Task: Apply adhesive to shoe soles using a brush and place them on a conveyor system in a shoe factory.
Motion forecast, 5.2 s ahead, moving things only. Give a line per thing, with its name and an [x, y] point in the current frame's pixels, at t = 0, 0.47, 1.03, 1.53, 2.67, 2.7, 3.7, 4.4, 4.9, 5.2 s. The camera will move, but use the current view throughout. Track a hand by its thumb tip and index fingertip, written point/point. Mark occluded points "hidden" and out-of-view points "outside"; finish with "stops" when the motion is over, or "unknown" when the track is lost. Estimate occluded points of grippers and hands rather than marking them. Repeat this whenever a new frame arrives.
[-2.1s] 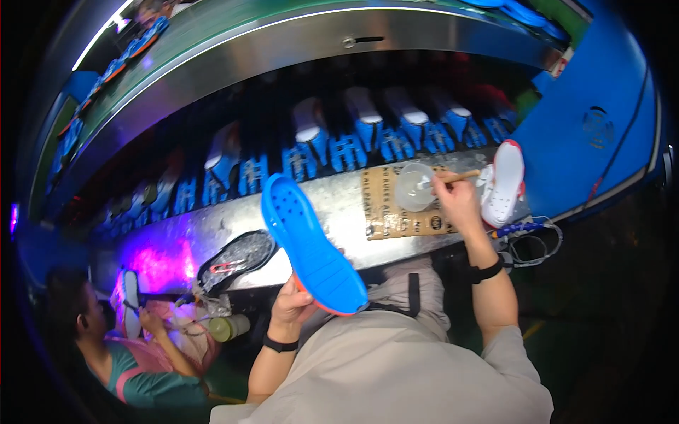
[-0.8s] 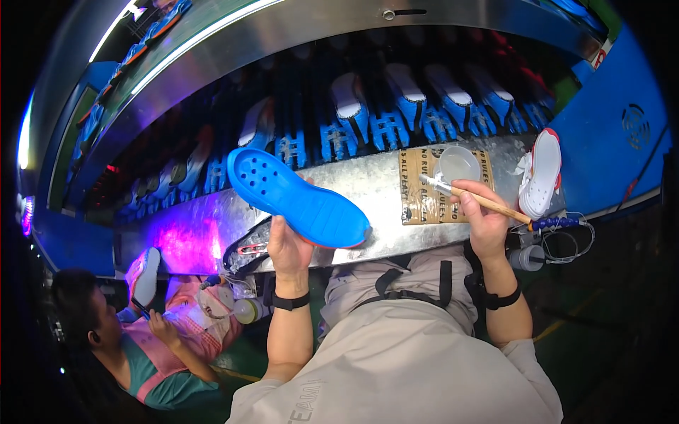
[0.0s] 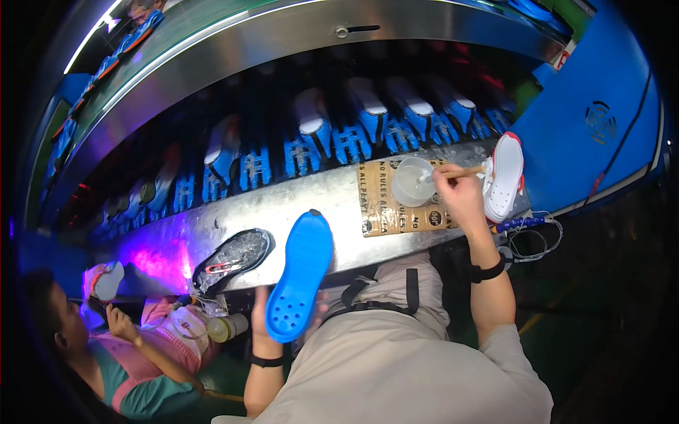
wooden-handled adhesive brush: [454, 174] [438, 200] [387, 231] [389, 229] [397, 282] [399, 281] [380, 240] [364, 239] [358, 238] [364, 247]
blue shoe sole with orange trim: [300, 276] [314, 262] [318, 269] [317, 269] [288, 259] [288, 258] [240, 252] [235, 110] outside outside
left hand: [259, 289]/[308, 275] [307, 303]/[308, 248] [307, 319]/[320, 257] [305, 321]/[318, 258] [281, 307]/[288, 246] [280, 307]/[287, 246] [218, 270]/[258, 245] [140, 171]/[244, 132] [180, 7]/[181, 6] [128, 65]/[121, 62]
right hand: [438, 175]/[438, 176] [422, 201]/[417, 191] [369, 234]/[362, 225] [371, 231]/[364, 223] [371, 294]/[363, 288] [373, 295]/[364, 288] [365, 239]/[358, 228] [351, 236]/[345, 228] [351, 238]/[347, 229] [353, 244]/[350, 235]

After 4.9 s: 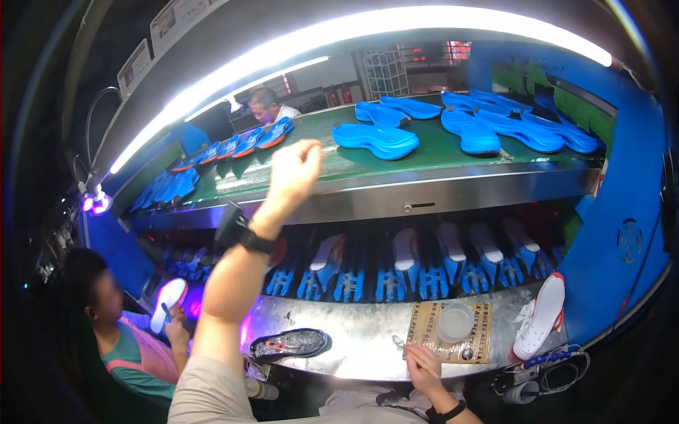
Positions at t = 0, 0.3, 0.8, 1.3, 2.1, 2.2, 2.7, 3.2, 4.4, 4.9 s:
wooden-handled adhesive brush: [414, 357] [417, 365] [407, 357] [410, 360] [477, 315] [472, 315] [464, 332] [408, 347] [406, 381] [392, 390]
blue shoe sole with orange trim: [275, 132] [275, 132] [262, 140] [282, 178] [349, 347] [344, 347] [345, 339] [352, 344] [339, 331] [336, 329]
left hand: [320, 151]/[319, 146] [257, 158]/[251, 152] [248, 155]/[247, 154] [258, 171]/[253, 181] [325, 348]/[346, 348] [319, 352]/[353, 354] [340, 380]/[361, 355] [346, 397]/[361, 359] [337, 397]/[351, 352] [336, 394]/[346, 349]
right hand: [408, 357]/[407, 349] [408, 361]/[408, 354] [403, 363]/[403, 351] [401, 356]/[401, 348] [462, 315]/[465, 317] [459, 317]/[463, 318] [449, 332]/[448, 327] [394, 343]/[393, 336] [385, 386]/[382, 382] [378, 390]/[375, 384]

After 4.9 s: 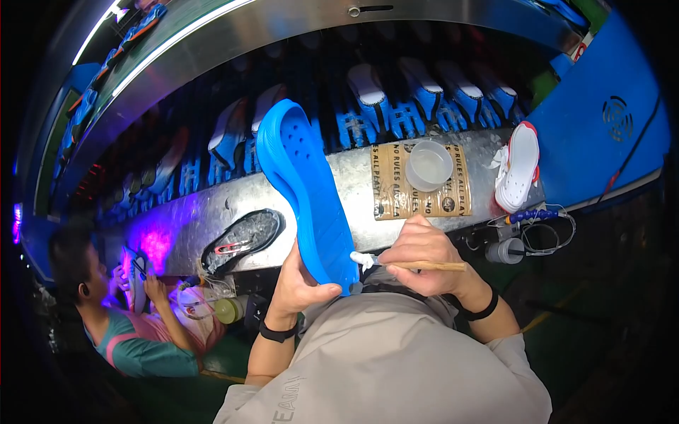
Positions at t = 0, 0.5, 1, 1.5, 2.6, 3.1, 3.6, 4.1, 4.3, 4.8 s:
wooden-handled adhesive brush: [410, 264] [422, 236] [403, 257] [409, 259] [384, 225] [393, 224] [386, 210] [408, 215] [454, 194] [462, 164]
blue shoe sole with orange trim: [308, 197] [310, 204] [318, 207] [300, 201] [277, 150] outside stops
blue shoe sole with orange trim: hidden hidden hidden hidden [72, 119] [72, 119] [70, 129] [88, 117] [234, 176] [319, 255]
left hand: [343, 291]/[327, 221] [326, 277]/[325, 225] [334, 282]/[327, 225] [321, 284]/[319, 225] [174, 256]/[278, 174] [167, 15]/[186, 6] [93, 111]/[93, 109] [69, 178]/[56, 178] [117, 212]/[75, 188] [291, 248]/[322, 221]
right hand: [391, 268]/[386, 262] [401, 238]/[396, 229] [387, 260]/[382, 253] [389, 265]/[384, 256] [378, 226]/[374, 213] [383, 222]/[378, 211] [380, 210]/[373, 203] [397, 217]/[394, 209] [429, 191]/[427, 184] [449, 167]/[449, 165]

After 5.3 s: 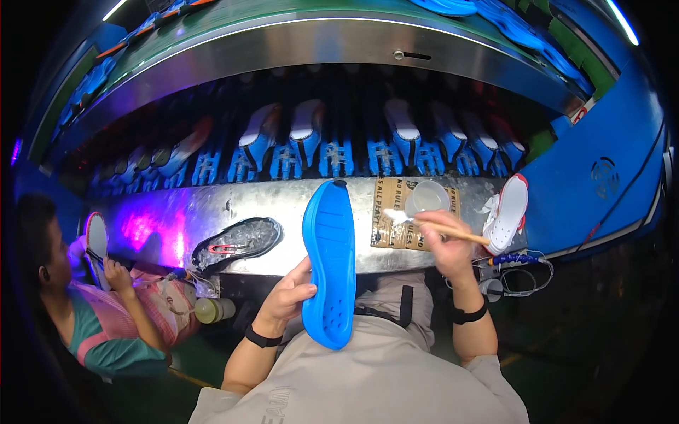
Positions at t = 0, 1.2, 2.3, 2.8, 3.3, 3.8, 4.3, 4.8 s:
wooden-handled adhesive brush: [439, 228] [405, 257] [428, 254] [409, 254] [382, 263] [383, 258] [451, 205] [464, 210]
blue shoe sole with orange trim: [330, 263] [330, 258] [315, 234] outside stops
blue shoe sole with orange trim: outside outside outside outside outside [198, 6] [204, 44] [308, 239]
left hand: [315, 288]/[329, 250] [316, 287]/[331, 245] [297, 252]/[312, 216] outside [209, 12]/[216, 1] [185, 10]/[187, 8] [192, 83]/[199, 71] [267, 256]/[303, 246]
right hand: [426, 223]/[423, 214] [386, 259]/[380, 253] [415, 253]/[408, 246] [394, 250]/[391, 243] [367, 258]/[366, 247] [370, 254]/[368, 245] [438, 204]/[435, 204] [446, 203]/[445, 199]

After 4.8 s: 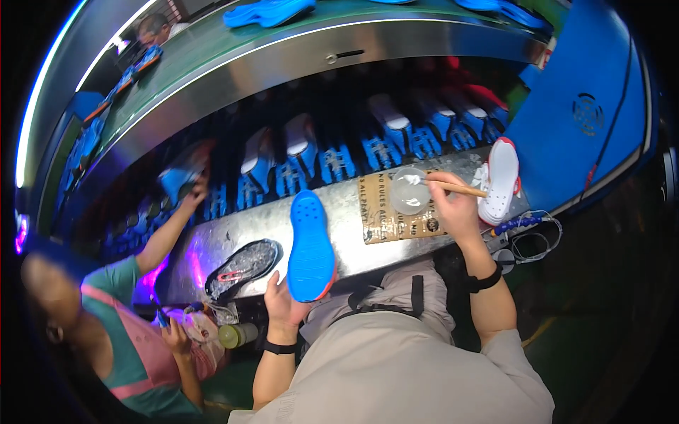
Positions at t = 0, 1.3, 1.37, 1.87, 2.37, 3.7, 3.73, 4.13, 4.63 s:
wooden-handled adhesive brush: [450, 187] [379, 242] [380, 246] [383, 266] [377, 260] [385, 268] [384, 266] [407, 250] [402, 258]
blue shoe sole with orange trim: [311, 247] [316, 244] [315, 244] [301, 236] [301, 232] [297, 230] [297, 230] [298, 242] [184, 8]
left hand: [278, 271]/[310, 255] [321, 292]/[327, 253] [318, 291]/[326, 253] [306, 291]/[315, 252] [310, 297]/[316, 249] [286, 289]/[311, 249] [285, 289]/[310, 250] [261, 271]/[308, 253] [159, 42]/[194, 32]
right hand: [430, 184]/[429, 180] [364, 242]/[360, 236] [363, 247]/[359, 241] [365, 272]/[361, 270] [359, 262]/[354, 254] [366, 280]/[359, 275] [365, 278]/[359, 273] [398, 254]/[387, 251] [395, 262]/[386, 258]

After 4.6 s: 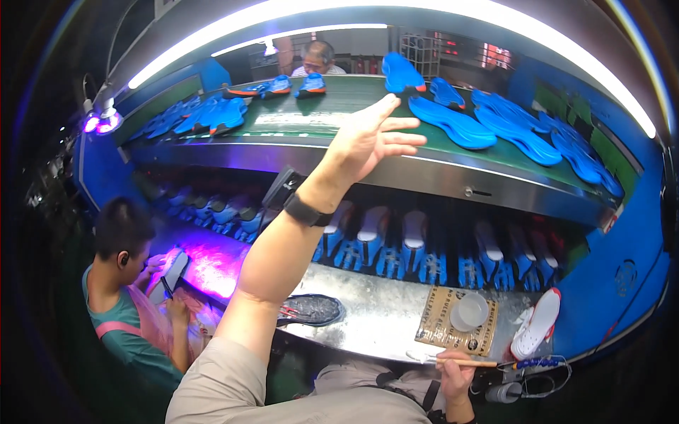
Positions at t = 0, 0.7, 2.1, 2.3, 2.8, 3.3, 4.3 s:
wooden-handled adhesive brush: [454, 361] [464, 358] [456, 335] [445, 335] [453, 331] [436, 357] [448, 351]
blue shoe sole with orange trim: [228, 114] [239, 114] [377, 347] [381, 349] [379, 353] [377, 341] [337, 313]
left hand: [378, 96]/[393, 102] [240, 122]/[239, 130] [362, 355]/[377, 338] [366, 358]/[383, 341] [364, 361]/[382, 344] [365, 356]/[379, 332] [315, 315]/[354, 313]
right hand: [448, 362]/[441, 357] [447, 357]/[442, 351] [443, 332]/[440, 325] [432, 333]/[430, 326] [439, 331]/[437, 325] [421, 356]/[418, 351] [434, 353]/[430, 346]

